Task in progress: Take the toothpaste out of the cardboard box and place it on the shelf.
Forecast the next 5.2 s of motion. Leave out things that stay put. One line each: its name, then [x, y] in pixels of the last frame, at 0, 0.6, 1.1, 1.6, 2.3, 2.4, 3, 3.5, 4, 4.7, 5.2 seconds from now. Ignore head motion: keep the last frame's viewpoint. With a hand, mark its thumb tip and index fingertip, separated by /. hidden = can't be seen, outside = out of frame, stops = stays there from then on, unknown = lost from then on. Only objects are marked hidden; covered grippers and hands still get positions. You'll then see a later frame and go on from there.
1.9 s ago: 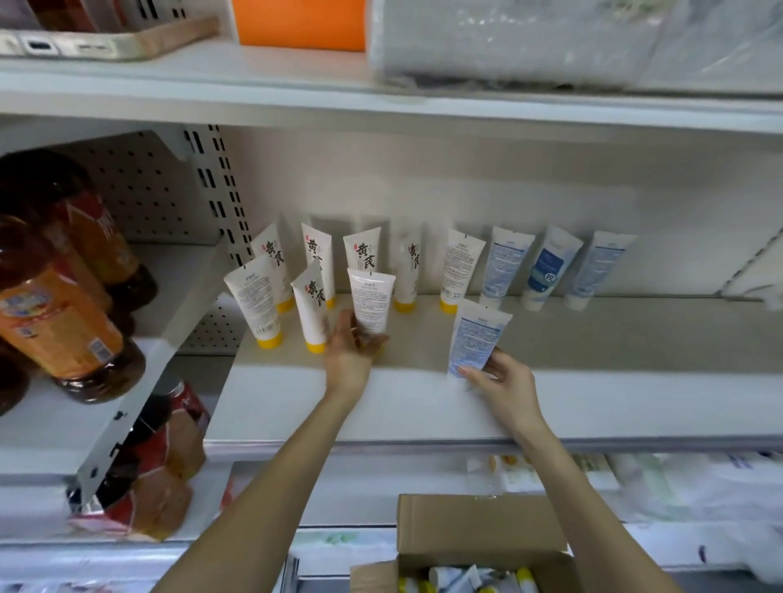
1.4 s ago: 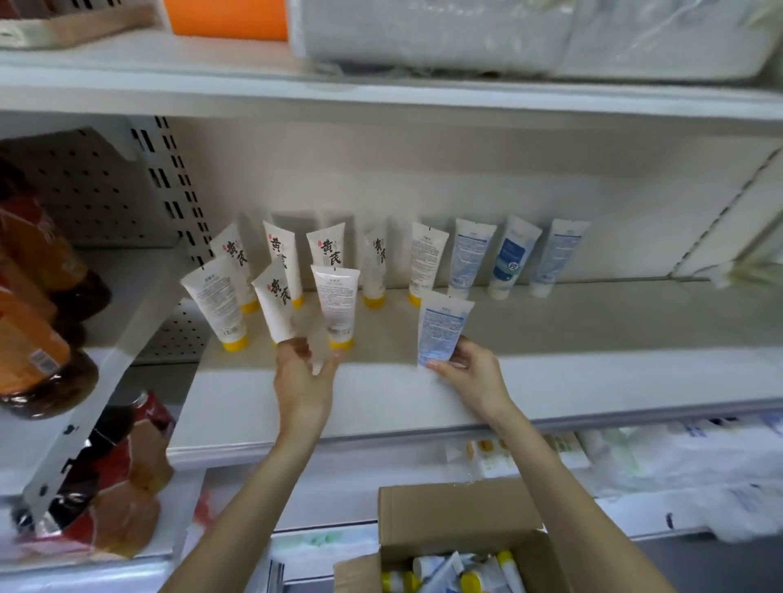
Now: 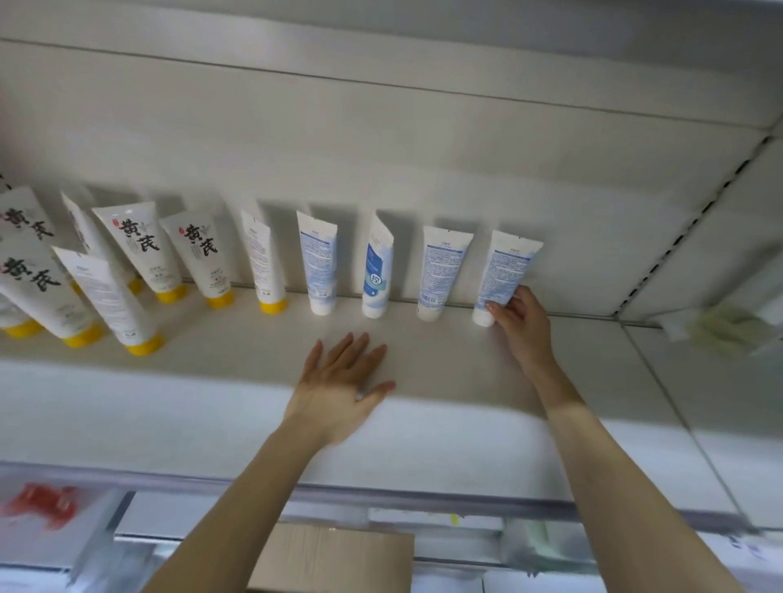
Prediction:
left hand: [388, 383]/[384, 339] [395, 388]/[384, 338] [330, 448]/[344, 374] outside/[187, 564] outside outside outside outside outside outside outside
right hand: [491, 309]/[497, 294] [495, 321]/[506, 308] [374, 447]/[414, 386] outside/[261, 548] outside outside outside outside outside outside outside

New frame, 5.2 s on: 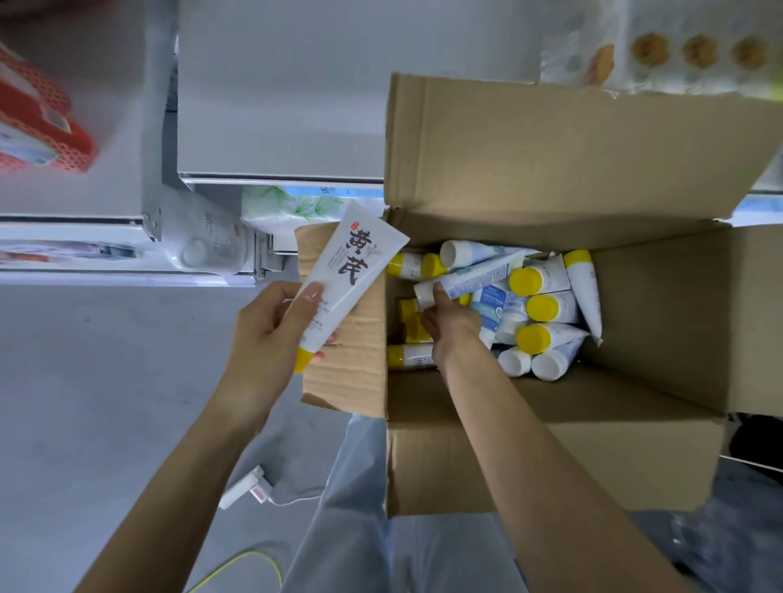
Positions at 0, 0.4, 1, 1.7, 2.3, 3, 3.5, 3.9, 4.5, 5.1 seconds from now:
blue and white tube: [469, 278] [459, 286] [765, 271] hidden hidden hidden hidden hidden hidden hidden
left hand: [311, 280]/[325, 290] [333, 291]/[345, 290] [429, 334]/[459, 267] unknown
right hand: [434, 281]/[432, 301] [435, 287]/[435, 306] [641, 457]/[574, 330] unknown

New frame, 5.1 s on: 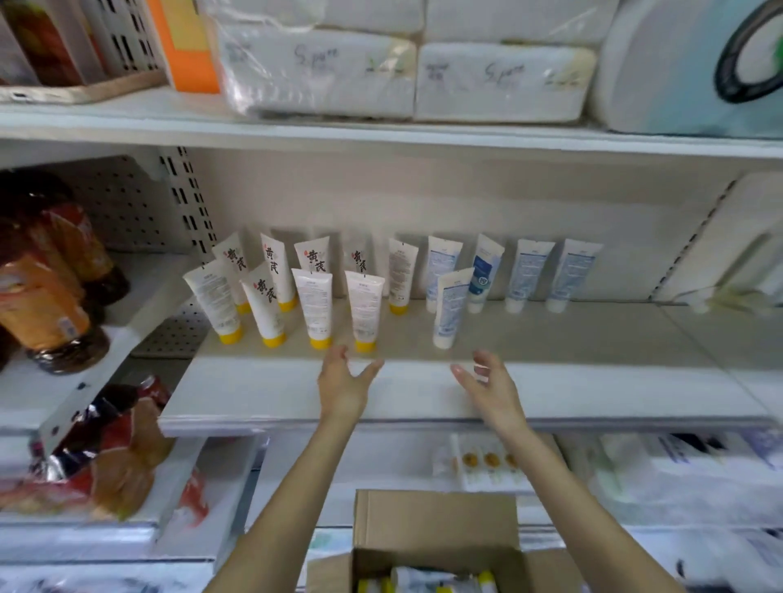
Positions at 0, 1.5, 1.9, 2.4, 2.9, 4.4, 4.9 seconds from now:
blue and white tube: hidden outside outside outside [353, 591] outside [359, 555]
blue and white tube: hidden [412, 579] [412, 579] [412, 579] [412, 579] outside [429, 539]
left hand: [380, 358]/[346, 344] outside/[339, 590] outside/[340, 591] outside/[341, 588] [347, 592]/[360, 588] outside [348, 553]/[380, 551]
right hand: [453, 366]/[471, 351] outside outside outside outside outside outside/[418, 569]

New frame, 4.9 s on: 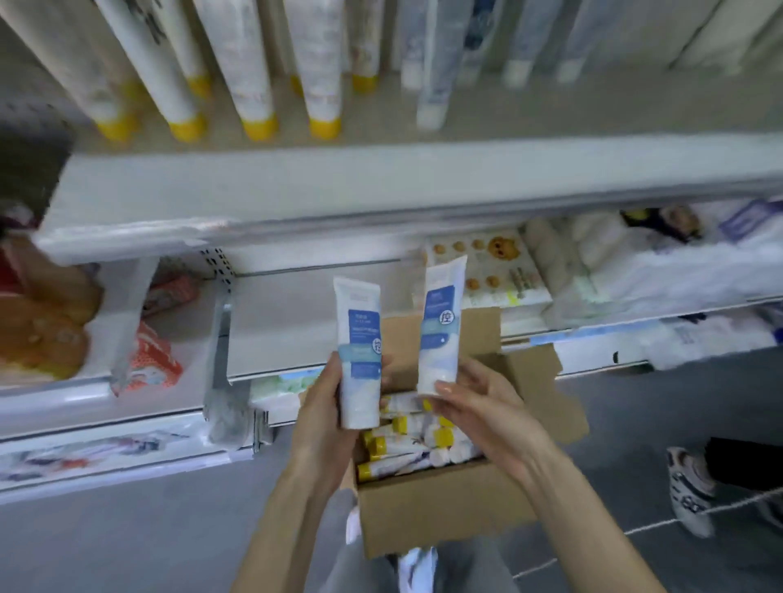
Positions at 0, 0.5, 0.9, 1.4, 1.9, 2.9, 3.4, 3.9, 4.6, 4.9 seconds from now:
blue and white tube: [360, 351] [488, 103] [526, 59] [511, 67] [499, 52] [503, 50] [520, 40] [520, 40] hidden hidden
blue and white tube: [440, 324] [635, 68] [618, 78] [570, 55] [574, 46] [580, 36] [580, 40] [580, 40] hidden hidden
left hand: [345, 353]/[382, 348] [495, 131]/[481, 95] [544, 93]/[515, 60] [516, 122]/[497, 91] [506, 108]/[490, 83] [509, 105]/[495, 87] [554, 101]/[509, 87] [463, 267]/[438, 231] [399, 419]/[366, 394] [387, 435]/[361, 406]
right hand: [429, 381]/[425, 359] [589, 158]/[599, 129] [578, 145]/[606, 108] [533, 121]/[550, 101] [544, 112]/[551, 98] [540, 107]/[546, 97] [588, 121]/[589, 108] [503, 281]/[504, 243] [445, 407]/[452, 366] [449, 430]/[456, 397]

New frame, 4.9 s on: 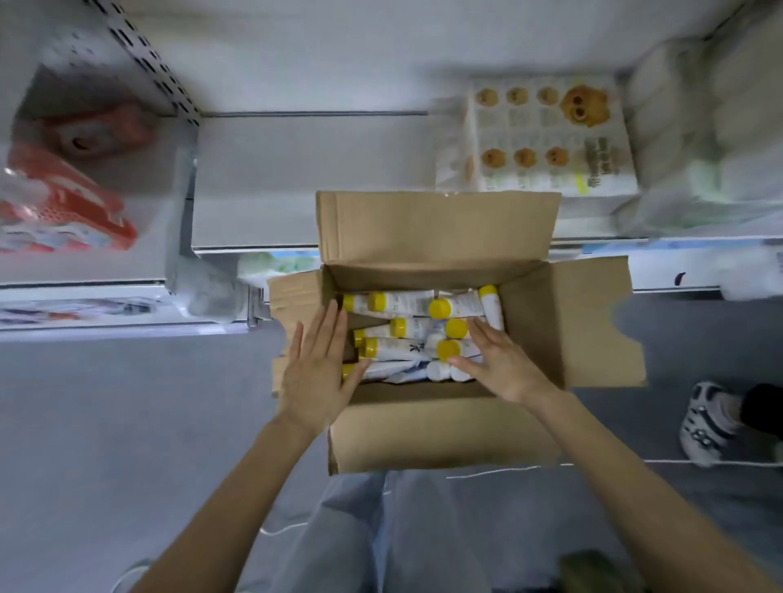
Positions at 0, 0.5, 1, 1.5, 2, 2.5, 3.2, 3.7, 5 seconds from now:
white tube with yellow cap: [455, 306] [455, 306] [446, 307] [418, 320] [352, 329] [282, 345] [276, 364] [283, 366] [191, 70]
white tube with yellow cap: [394, 350] [394, 350] [394, 350] [394, 350] [394, 350] [394, 350] [381, 345] [375, 336] hidden
left hand: [367, 353]/[340, 311] [366, 334]/[337, 292] [366, 334]/[340, 294] [366, 345]/[339, 298] [271, 330]/[265, 305] [277, 324]/[287, 316] [276, 340]/[283, 334] [283, 355]/[296, 340] unknown
right hand: [451, 354]/[469, 314] [440, 320]/[445, 293] [435, 318]/[433, 293] [423, 301]/[421, 283] [408, 327]/[399, 329] [384, 342]/[380, 333] [367, 359]/[368, 333] [363, 324]/[364, 306] unknown

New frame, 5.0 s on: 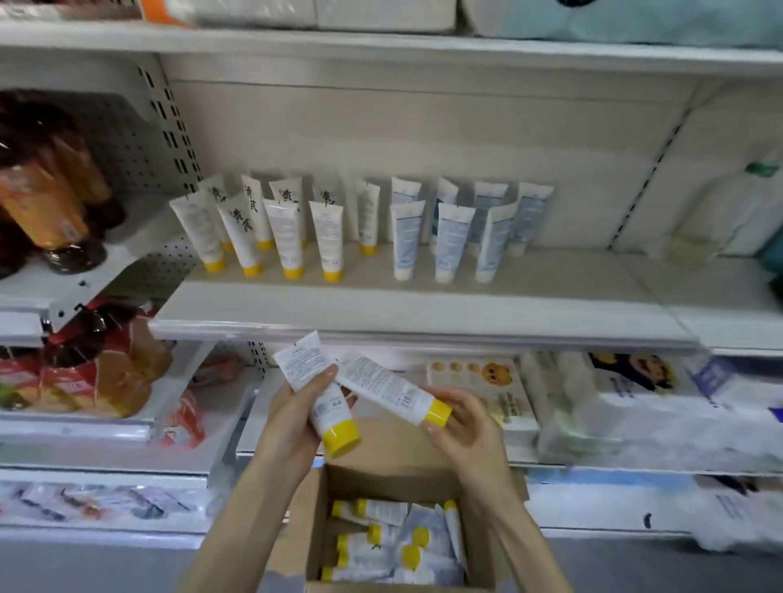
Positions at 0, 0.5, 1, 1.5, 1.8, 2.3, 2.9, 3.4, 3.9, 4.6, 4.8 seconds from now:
white tube with yellow cap: [318, 391] [287, 310] [226, 266] [240, 264] [241, 266] [229, 266] [188, 256] [183, 253] [178, 253] stops
white tube with yellow cap: [393, 390] [353, 331] [363, 259] [361, 244] stops
left hand: [337, 372]/[334, 357] [306, 296]/[309, 286] [247, 269]/[242, 248] [257, 280]/[252, 262] [258, 292]/[250, 275] [245, 294]/[239, 277] [208, 282]/[198, 267] [206, 286]/[199, 275] [198, 286]/[193, 274] [212, 305]/[192, 290] [273, 346]/[247, 328]
right hand: [419, 428]/[429, 398] [366, 360]/[360, 338] [352, 285]/[368, 268] [358, 265]/[363, 254] [355, 266]/[371, 251] [367, 261]/[354, 248] [334, 281]/[347, 286] [195, 272]/[210, 257] [186, 273]/[190, 260] [266, 318]/[272, 281] [310, 360]/[314, 315]

